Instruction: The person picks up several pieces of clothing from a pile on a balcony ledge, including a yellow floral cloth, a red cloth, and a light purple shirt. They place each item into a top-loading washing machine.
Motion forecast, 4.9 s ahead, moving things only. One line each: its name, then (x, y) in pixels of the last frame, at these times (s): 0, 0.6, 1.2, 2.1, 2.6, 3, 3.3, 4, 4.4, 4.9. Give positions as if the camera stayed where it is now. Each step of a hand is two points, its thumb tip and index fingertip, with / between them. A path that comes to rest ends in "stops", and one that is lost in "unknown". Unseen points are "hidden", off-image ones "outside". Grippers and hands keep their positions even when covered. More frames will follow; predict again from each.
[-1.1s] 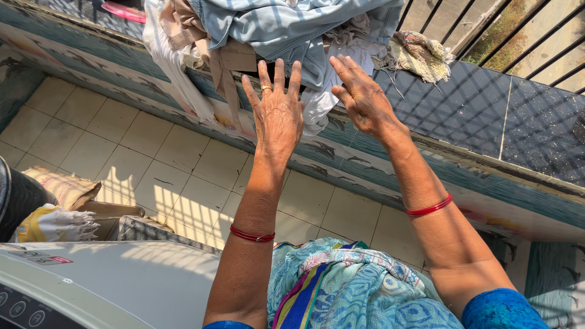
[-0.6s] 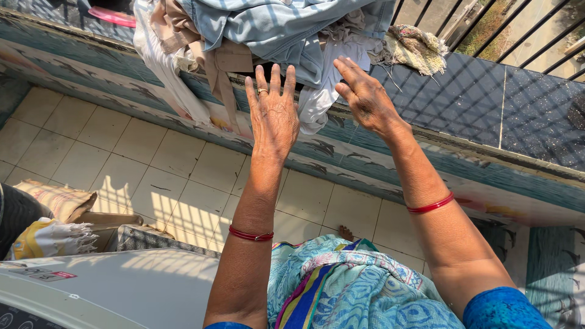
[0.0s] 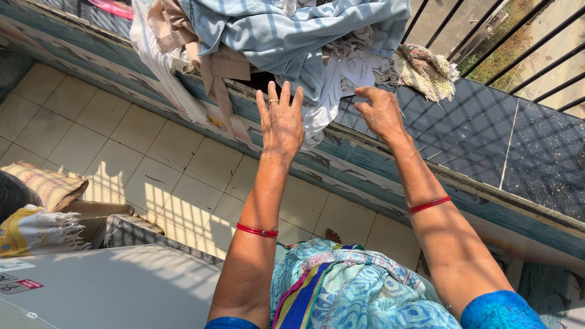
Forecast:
pale lavender-white shirt: (336, 87) (336, 87) (322, 87) (328, 99) (362, 97) (360, 97) (365, 92) (369, 79) (370, 71) (367, 69)
left hand: (294, 115)/(297, 87) (311, 104)/(311, 78) (316, 114)/(317, 93) (309, 119)/(312, 93) (336, 119)/(353, 96) (339, 124)/(349, 110) (362, 112)/(362, 105) (390, 88)/(381, 93) (396, 86)/(391, 81) (403, 91)/(398, 85)
right hand: (355, 105)/(356, 89) (346, 93)/(346, 85) (340, 94)/(340, 83) (357, 94)/(351, 91) (410, 72)/(406, 72) (362, 145)/(366, 137) (362, 142)/(366, 134) (411, 95)/(411, 87) (421, 86)/(423, 81) (429, 98)/(432, 94)

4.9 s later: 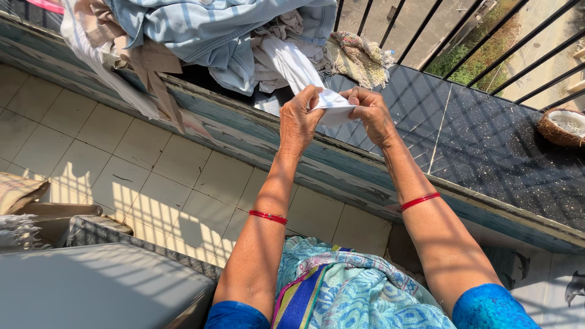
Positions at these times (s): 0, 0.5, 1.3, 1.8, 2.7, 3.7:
pale lavender-white shirt: (306, 78) (314, 82) (302, 72) (321, 74) (322, 80) (336, 92)
left hand: (323, 108)/(316, 102) (333, 124)/(316, 108) (317, 105)/(313, 93) (358, 121)/(345, 106) (349, 112)/(347, 103) (346, 114)/(347, 109)
right hand: (354, 113)/(356, 109) (361, 100)/(365, 98) (338, 102)/(351, 100) (364, 90)/(382, 98) (359, 136)/(366, 119) (405, 101)/(394, 88)

